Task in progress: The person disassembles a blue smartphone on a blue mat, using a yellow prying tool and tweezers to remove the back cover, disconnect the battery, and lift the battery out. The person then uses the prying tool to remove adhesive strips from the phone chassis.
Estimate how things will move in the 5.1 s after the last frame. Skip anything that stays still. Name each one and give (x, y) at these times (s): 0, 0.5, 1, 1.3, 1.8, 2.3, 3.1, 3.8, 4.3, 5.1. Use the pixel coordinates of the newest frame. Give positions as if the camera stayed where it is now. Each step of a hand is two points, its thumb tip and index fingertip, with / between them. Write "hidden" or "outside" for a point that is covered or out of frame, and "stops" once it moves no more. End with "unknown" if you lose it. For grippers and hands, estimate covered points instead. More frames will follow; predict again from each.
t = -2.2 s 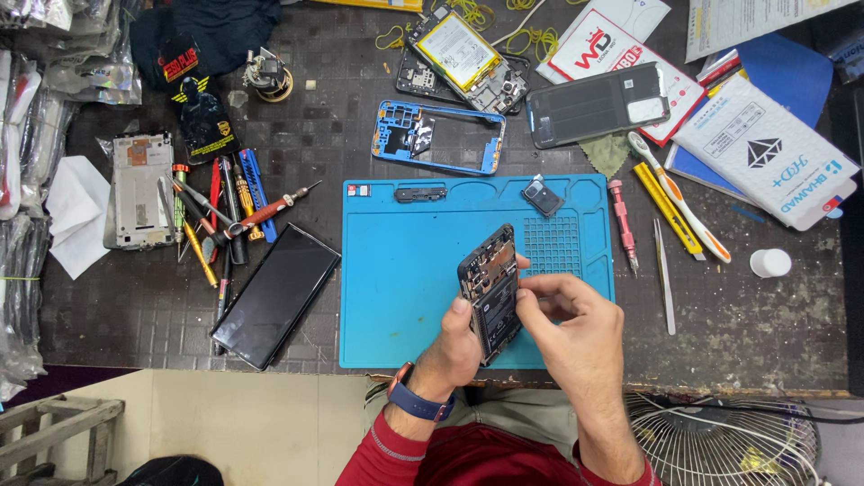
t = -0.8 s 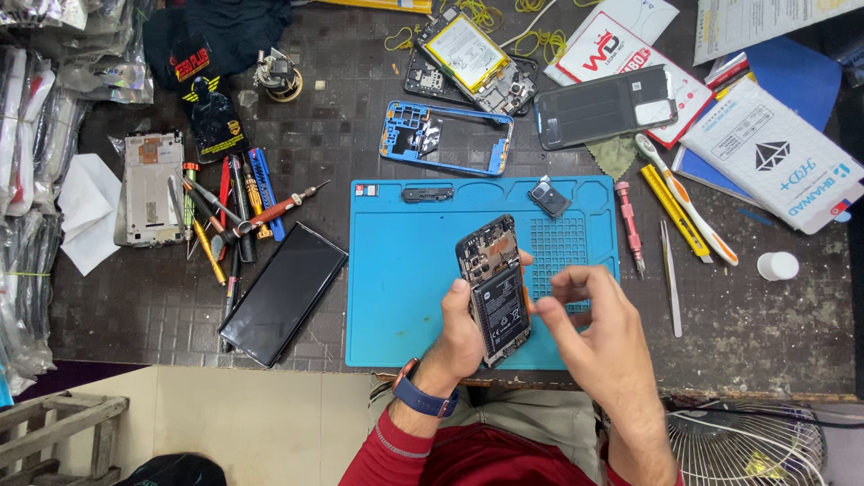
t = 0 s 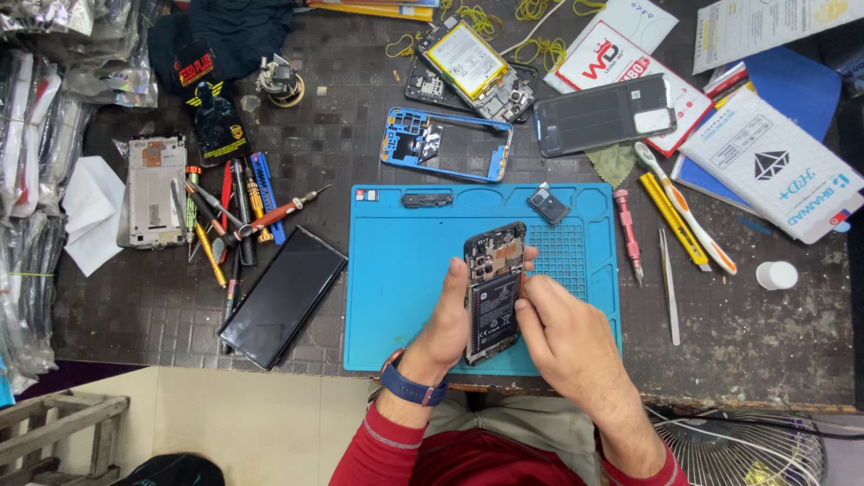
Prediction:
opened smartphone chassis: (494, 293) (493, 297) (481, 289) (486, 292) (492, 297) (497, 301) (501, 296) (504, 298) (492, 307) (476, 285)
left hand: (451, 259)/(522, 250) (448, 253)/(522, 257) (419, 243)/(504, 247) (431, 238)/(511, 250) (445, 252)/(520, 258) (444, 248)/(526, 266) (456, 253)/(530, 259) (459, 254)/(534, 261) (470, 254)/(528, 261) (474, 252)/(489, 252)
right hand: (520, 303)/(525, 299) (530, 303)/(540, 312) (519, 306)/(531, 300) (519, 322)/(534, 318) (526, 322)/(539, 330) (543, 322)/(556, 341) (527, 285)/(539, 288) (527, 291)/(542, 289) (521, 297)/(533, 303) (500, 352)/(510, 362)

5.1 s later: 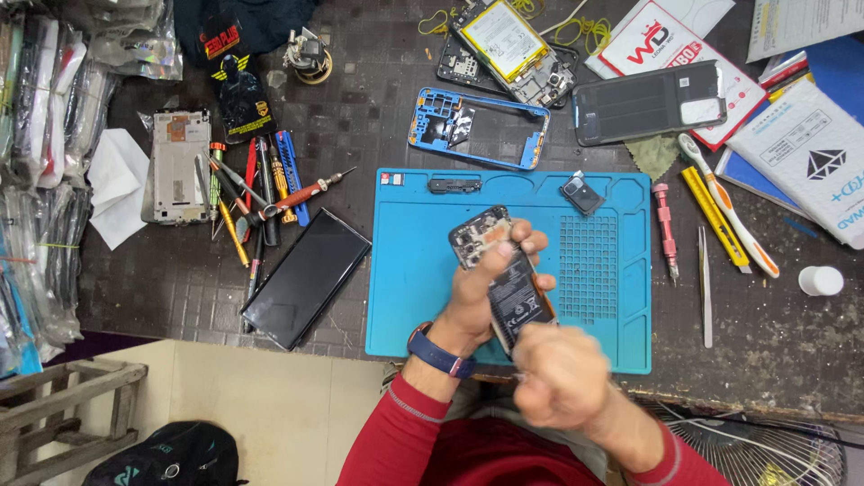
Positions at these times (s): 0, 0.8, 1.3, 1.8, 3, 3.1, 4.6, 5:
opened smartphone chassis: (505, 281) (511, 291) (507, 288) (514, 288) (523, 281) (523, 282) (511, 295) (523, 297)
black phone battery: (516, 297) (515, 311) (511, 307) (518, 307) (529, 300) (528, 301) (519, 307) (532, 311)
metal tweezers: (705, 286) (705, 286) (705, 286) (705, 286) (613, 392) (611, 393) (630, 429) (618, 387)
orange adhesive pull tab: hidden (755, 307) (744, 267) stops
left hand: (506, 246)/(520, 247) (482, 256)/(537, 241) (477, 250)/(531, 235) (498, 249)/(536, 238) (463, 217)/(557, 209) (463, 218)/(558, 211) (443, 234)/(523, 225) (462, 231)/(546, 233)
right hand: (527, 351)/(537, 362) (725, 292)/(750, 301) (841, 326)/outside (753, 315)/(762, 307) (586, 385)/(606, 373) (579, 385)/(598, 375) (567, 394)/(584, 394) (569, 378)/(576, 374)

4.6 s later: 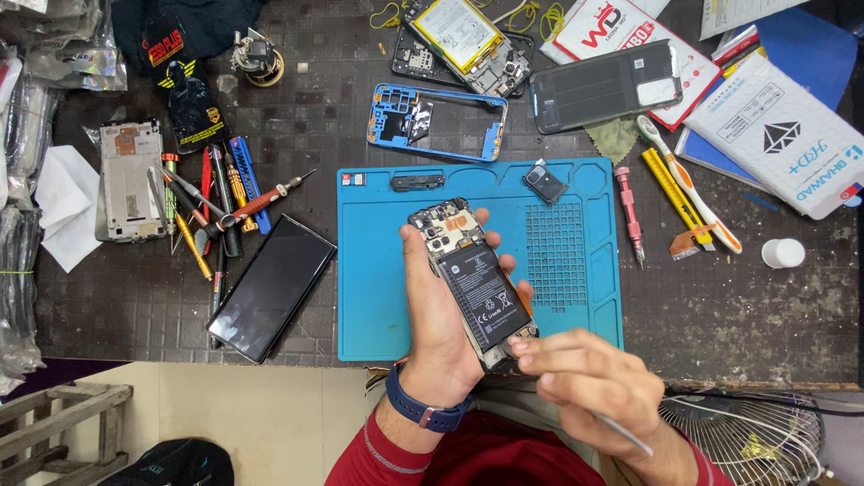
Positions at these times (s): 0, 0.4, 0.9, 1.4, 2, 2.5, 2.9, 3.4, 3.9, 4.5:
metal tweezers: (591, 410) (579, 369) (587, 381) (597, 394) (591, 378) (542, 445) (563, 391) (645, 333) (623, 344) (603, 376)
left hand: (400, 227)/(482, 211) (420, 223)/(505, 218) (410, 228)/(493, 219) (411, 226)/(493, 218) (440, 248)/(518, 250) (417, 271)/(488, 260) (413, 263)/(483, 254) (420, 263)/(501, 252) (427, 259)/(514, 253) (425, 259)/(509, 254)
right hand: (534, 380)/(548, 379) (534, 364)/(539, 359) (516, 393)/(535, 402) (524, 378)/(544, 362) (512, 368)/(535, 353) (508, 388)/(532, 407) (509, 395)/(514, 362) (616, 333)/(612, 325) (590, 342)/(586, 337) (548, 353)/(560, 349)

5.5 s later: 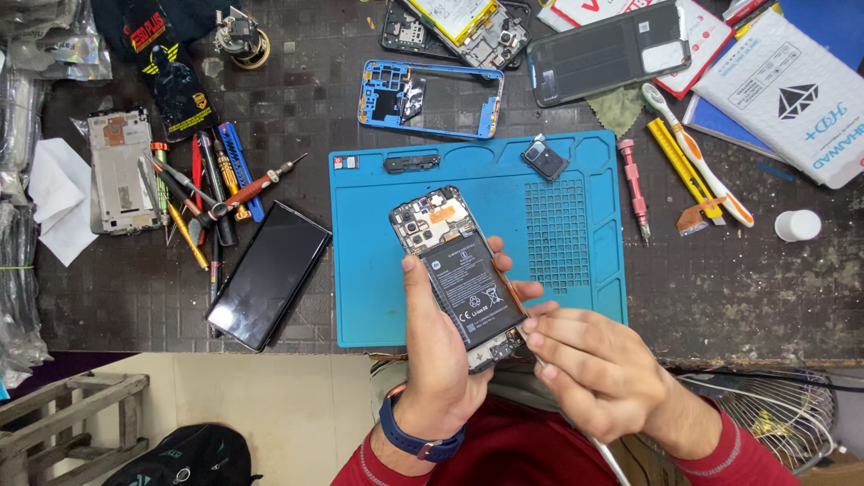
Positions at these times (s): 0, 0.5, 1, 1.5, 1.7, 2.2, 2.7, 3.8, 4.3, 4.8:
opened smartphone chassis: (460, 278) (453, 285) (466, 285) (467, 279) (459, 258) (457, 266) (463, 267) (443, 282) (454, 296) (453, 295)
black phone battery: (471, 289) (466, 294) (477, 296) (475, 287) (469, 269) (474, 278) (476, 281) (463, 306) (475, 321) (474, 321)
metal tweezers: (583, 421) (594, 402) (570, 415) (588, 397) (581, 358) (609, 320) (599, 294) (678, 346) (634, 296) (600, 352)
left hand: (401, 259)/(494, 241) (396, 268)/(483, 248) (409, 267)/(501, 255) (408, 264)/(498, 248) (399, 251)/(488, 219) (390, 271)/(483, 233) (392, 268)/(492, 239) (370, 294)/(491, 275) (382, 303)/(507, 300) (388, 302)/(506, 286)
right hand: (541, 358)/(553, 367) (532, 346)/(546, 350) (538, 349)/(553, 369) (541, 336)/(544, 340) (533, 335)/(554, 306) (611, 317)/(585, 308) (607, 289)/(582, 291) (667, 358)/(651, 325) (601, 294)/(585, 288) (543, 324)/(546, 311)

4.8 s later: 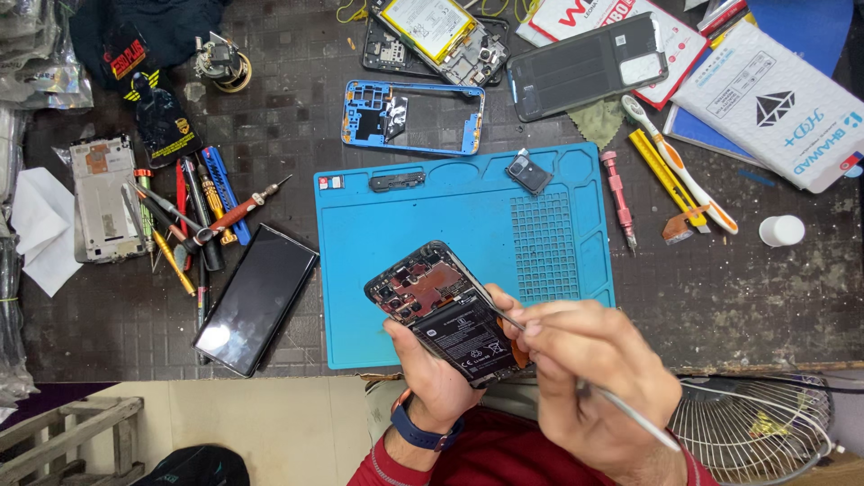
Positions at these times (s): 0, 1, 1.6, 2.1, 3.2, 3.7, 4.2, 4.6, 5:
opened smartphone chassis: (443, 312) (462, 299) (483, 280) (491, 270) (473, 266) (469, 264) (445, 267) (452, 263) (432, 284)
black phone battery: (464, 337) (478, 328) (493, 311) (505, 310) (483, 299) (471, 322) (455, 345) (469, 332) (514, 313)
metal tweezers: (583, 378) (603, 306) (581, 249) (603, 277) (693, 202) stops
left hand: (377, 322)/(496, 301) (395, 301)/(519, 293) (419, 274)/(538, 279) (438, 275)/(523, 257) (417, 263)/(515, 248) (414, 273)/(509, 245) (387, 290)/(485, 241) (416, 315)/(483, 236) (412, 337)/(456, 252)
right hand: (530, 344)/(532, 331) (540, 304)/(548, 293) (552, 253)/(553, 257) (542, 273)/(551, 271) (549, 294)/(564, 250) (484, 322)/(512, 309) (457, 346)/(481, 326) (466, 328)/(469, 295) (505, 298)/(516, 285)

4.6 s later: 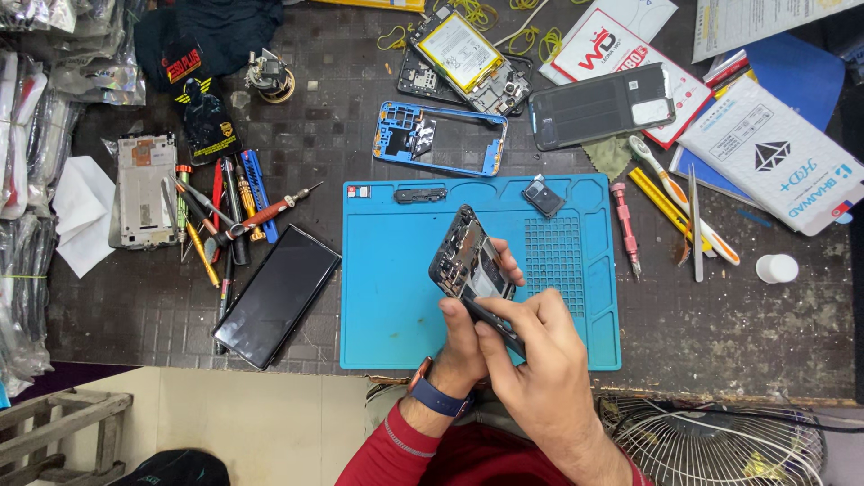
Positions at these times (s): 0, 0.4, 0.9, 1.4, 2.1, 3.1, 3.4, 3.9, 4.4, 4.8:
opened smartphone chassis: (473, 267) (453, 284) (460, 262) (484, 261) (493, 283) stops
black phone battery: (491, 324) (533, 308) (687, 254) (667, 221) (668, 229) stops
yellow utility knife: (670, 211) (670, 211) (670, 211) (670, 211) (670, 211) (674, 187) (730, 117) (592, 268) (590, 306) (532, 321)
left hand: (439, 309)/(500, 247) (434, 329)/(475, 259) (454, 273)/(486, 231) (468, 272)/(497, 237) (489, 283)/(472, 271) (475, 269)/(460, 244) (476, 269)/(463, 253) (480, 273)/(468, 263) (480, 274)/(467, 262) (479, 272)/(464, 257)
right hand: (482, 328)/(487, 296) (520, 303)/(530, 292) (692, 241)/(694, 222) (686, 215)/(701, 184) (736, 258)/(732, 240) (634, 173)/(649, 166) (707, 127)/(731, 127) (617, 276)/(617, 244) (596, 306)/(605, 305) (522, 310)/(527, 283)

